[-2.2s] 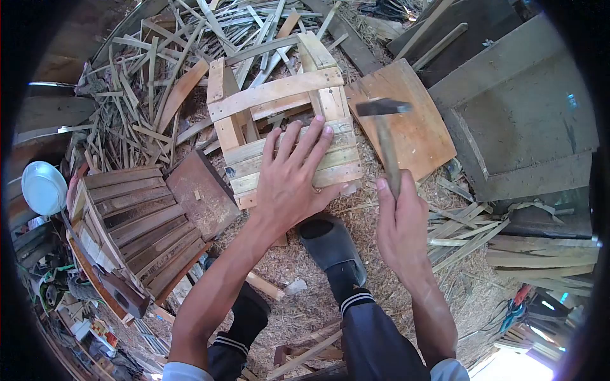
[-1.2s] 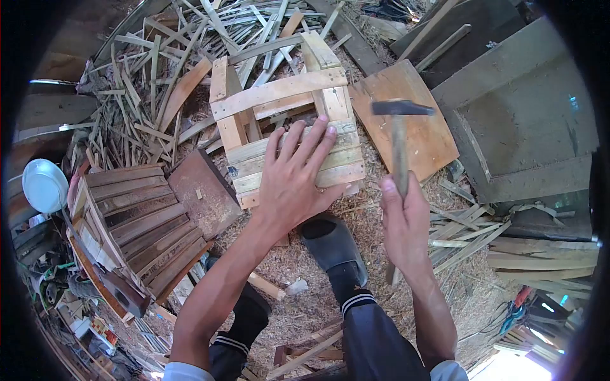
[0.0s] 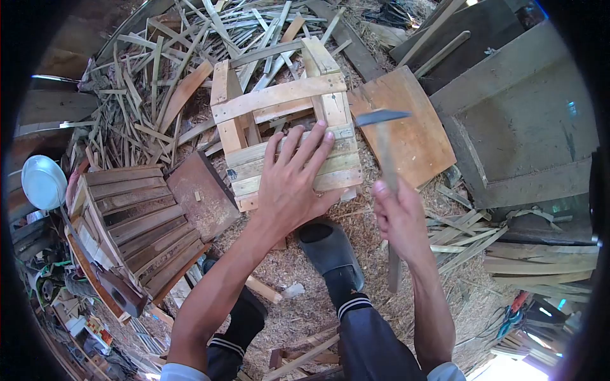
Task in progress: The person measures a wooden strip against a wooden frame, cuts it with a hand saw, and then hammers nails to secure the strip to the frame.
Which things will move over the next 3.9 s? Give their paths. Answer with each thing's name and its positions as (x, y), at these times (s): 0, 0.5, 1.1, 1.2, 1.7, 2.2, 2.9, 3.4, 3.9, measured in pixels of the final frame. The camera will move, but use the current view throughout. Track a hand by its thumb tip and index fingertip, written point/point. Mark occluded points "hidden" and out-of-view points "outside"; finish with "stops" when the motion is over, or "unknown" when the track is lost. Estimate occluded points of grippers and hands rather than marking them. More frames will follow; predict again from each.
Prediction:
hammer with wooden handle: (386, 156) (396, 152) (384, 147) (379, 150) (389, 149) (365, 154) (368, 157) (397, 149) (367, 159)
right hand: (377, 179)/(374, 189) (385, 177)/(384, 186) (380, 180)/(388, 186) (382, 178)/(391, 185) (383, 188)/(392, 185) (373, 185)/(381, 188) (374, 185)/(381, 190) (391, 186)/(396, 189) (374, 190)/(382, 191)

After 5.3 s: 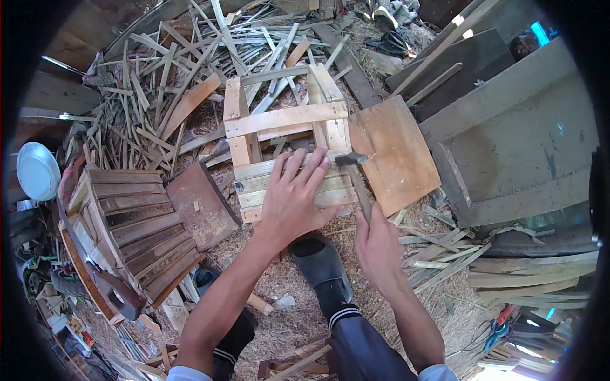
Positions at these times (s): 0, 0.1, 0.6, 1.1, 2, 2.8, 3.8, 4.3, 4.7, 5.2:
hammer with wooden handle: (360, 187) (366, 184) (417, 196) (357, 179) (364, 178) (377, 183) (354, 178) (359, 175) (359, 146) (357, 140)
left hand: (332, 204)/(323, 162) (332, 205)/(323, 163) (333, 204)/(325, 163) (334, 203)/(324, 162) (333, 203)/(323, 162) (333, 203)/(323, 162) (335, 198)/(323, 160) (338, 200)/(322, 158) (261, 170)/(249, 156) (237, 165)/(230, 158)
right hand: (370, 210)/(372, 205) (367, 218)/(373, 211) (383, 212)/(385, 212) (364, 207)/(369, 209) (373, 203)/(377, 207) (366, 207)/(373, 210) (356, 203)/(362, 205) (360, 199)/(366, 196) (345, 157)/(350, 151) (343, 157)/(344, 145)

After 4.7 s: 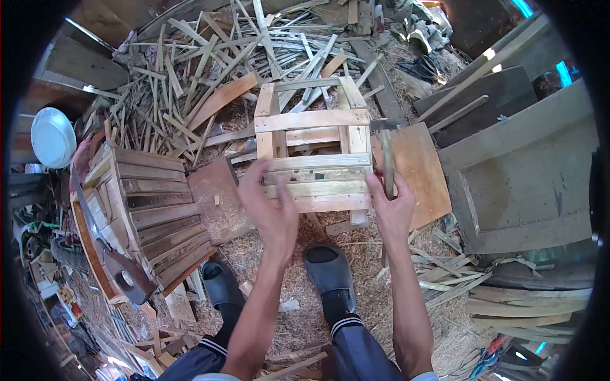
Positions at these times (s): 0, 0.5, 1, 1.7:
hammer with wooden handle: (388, 166) (386, 160) (390, 166) (398, 183)
left hand: (296, 176)/(286, 161) (269, 167)/(262, 159) (358, 156)/(346, 152) (340, 171)/(337, 153)
right hand: (374, 175)/(378, 169) (372, 174)/(373, 162) (375, 180)/(378, 169) (391, 207)/(396, 200)

